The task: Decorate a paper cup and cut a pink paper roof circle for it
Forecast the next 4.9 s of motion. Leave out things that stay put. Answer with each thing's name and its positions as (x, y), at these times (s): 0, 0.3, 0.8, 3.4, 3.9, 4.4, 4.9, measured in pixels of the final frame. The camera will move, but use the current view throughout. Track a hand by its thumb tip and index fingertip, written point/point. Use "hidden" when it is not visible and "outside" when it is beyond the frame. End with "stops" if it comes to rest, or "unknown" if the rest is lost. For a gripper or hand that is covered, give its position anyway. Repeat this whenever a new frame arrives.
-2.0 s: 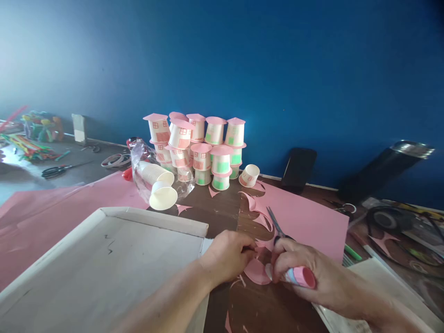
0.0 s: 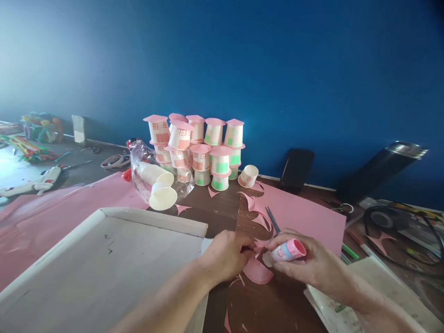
pink paper roof circle: (257, 266) (256, 268) (257, 267) (260, 248) (261, 230) (265, 227) (265, 224)
pink glue stick: (286, 252) (279, 256) (284, 251) hidden (416, 248) stops
left hand: (252, 250)/(258, 258) (253, 252)/(259, 259) (252, 251)/(259, 258) (262, 242)/(260, 252) (255, 242)/(264, 237) (250, 235)/(260, 219) (252, 226)/(252, 228)
right hand: (273, 259)/(268, 252) (266, 264)/(262, 260) (270, 257)/(268, 254) unknown

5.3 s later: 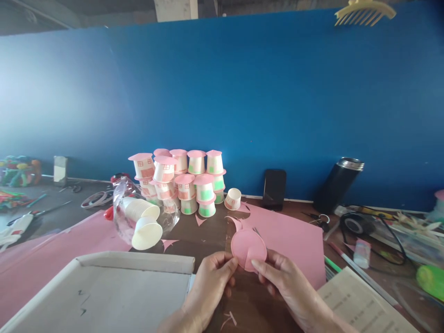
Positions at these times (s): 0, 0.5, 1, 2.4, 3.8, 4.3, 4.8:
left hand: (236, 255)/(239, 269) (237, 256)/(241, 271) (240, 258)/(243, 269) (246, 262)/(246, 272) stops
right hand: (252, 258)/(253, 267) (252, 258)/(254, 267) (252, 258)/(250, 266) (249, 259)/(252, 271) (249, 261)/(243, 259) (248, 263)/(246, 264) (247, 263)/(248, 267)

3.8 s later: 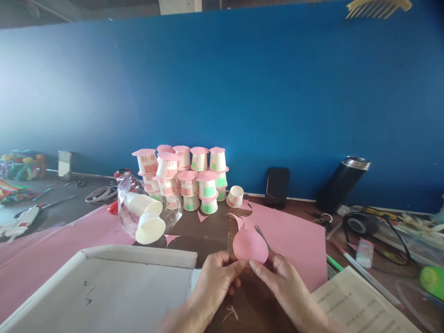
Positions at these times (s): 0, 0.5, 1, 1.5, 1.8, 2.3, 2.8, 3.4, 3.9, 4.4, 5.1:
pink paper roof circle: (250, 247) (251, 248) (250, 248) (255, 254) (254, 256) (254, 256) (257, 253) (253, 253) (254, 256) (253, 257) (252, 261)
left hand: (246, 258)/(245, 270) (248, 258)/(246, 270) (247, 257)/(245, 270) (250, 262)/(250, 275) (254, 266)/(252, 274) (255, 267)/(254, 276) (253, 265)/(252, 270) (250, 261)/(249, 271) (254, 262)/(251, 272) (251, 264)/(249, 273) (253, 267)/(251, 279)
right hand: (252, 258)/(245, 255) (251, 259)/(248, 260) (250, 260)/(250, 263) (252, 256)/(252, 267) (252, 256)/(251, 268) (249, 257)/(252, 269) (253, 252)/(250, 258) (251, 257)/(249, 266) (252, 257)/(249, 262) (253, 256)/(252, 266) (250, 257)/(251, 269)

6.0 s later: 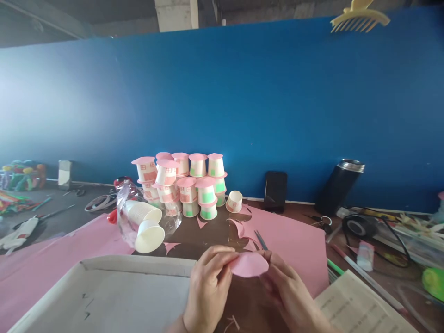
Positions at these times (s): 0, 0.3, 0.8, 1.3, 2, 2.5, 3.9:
pink paper roof circle: (248, 265) (252, 280) (253, 285) (251, 283) (254, 275) (265, 255) (251, 271)
left hand: (228, 262)/(239, 257) (227, 264)/(240, 259) (232, 250)/(237, 271) (247, 268)/(234, 282) (233, 250)/(244, 270) (240, 253)/(245, 270) (243, 265)/(235, 276)
right hand: (259, 257)/(254, 258) (262, 258)/(259, 269) (263, 270)/(252, 251) (257, 280)/(246, 252) (258, 268)/(251, 250) (270, 249)/(263, 234) (264, 252)/(252, 246)

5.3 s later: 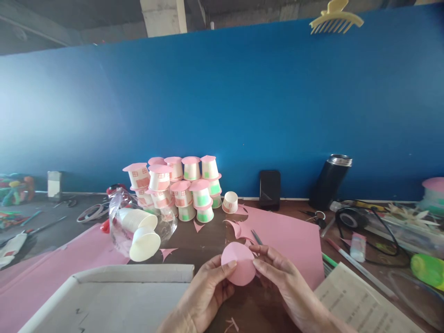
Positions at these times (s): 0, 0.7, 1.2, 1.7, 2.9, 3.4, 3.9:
pink paper roof circle: (239, 264) (219, 243) (207, 252) stops
pink glue stick: (358, 247) (358, 247) (358, 247) (358, 247) (358, 247) (360, 245) (358, 227)
decorated white paper cup: (230, 203) (230, 203) (230, 203) (232, 202) (238, 244) (246, 249) (239, 248)
left hand: (236, 261)/(238, 256) (221, 246)/(212, 233) (191, 237)/(186, 224) (230, 214)/(224, 196) (236, 248)/(216, 225) (242, 256)/(228, 230) (236, 255)/(221, 228)
right hand: (255, 256)/(249, 248) (259, 250)/(253, 249) (259, 251)/(255, 252) (257, 259)/(254, 258) (279, 259)/(268, 251) (344, 235)/(361, 243) (347, 219)/(351, 221)

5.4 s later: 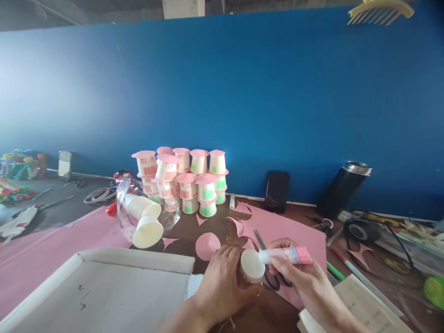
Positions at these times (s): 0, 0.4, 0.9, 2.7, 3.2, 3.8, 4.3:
pink glue stick: (287, 256) (286, 257) (286, 257) hidden (292, 249) (285, 256) (280, 251)

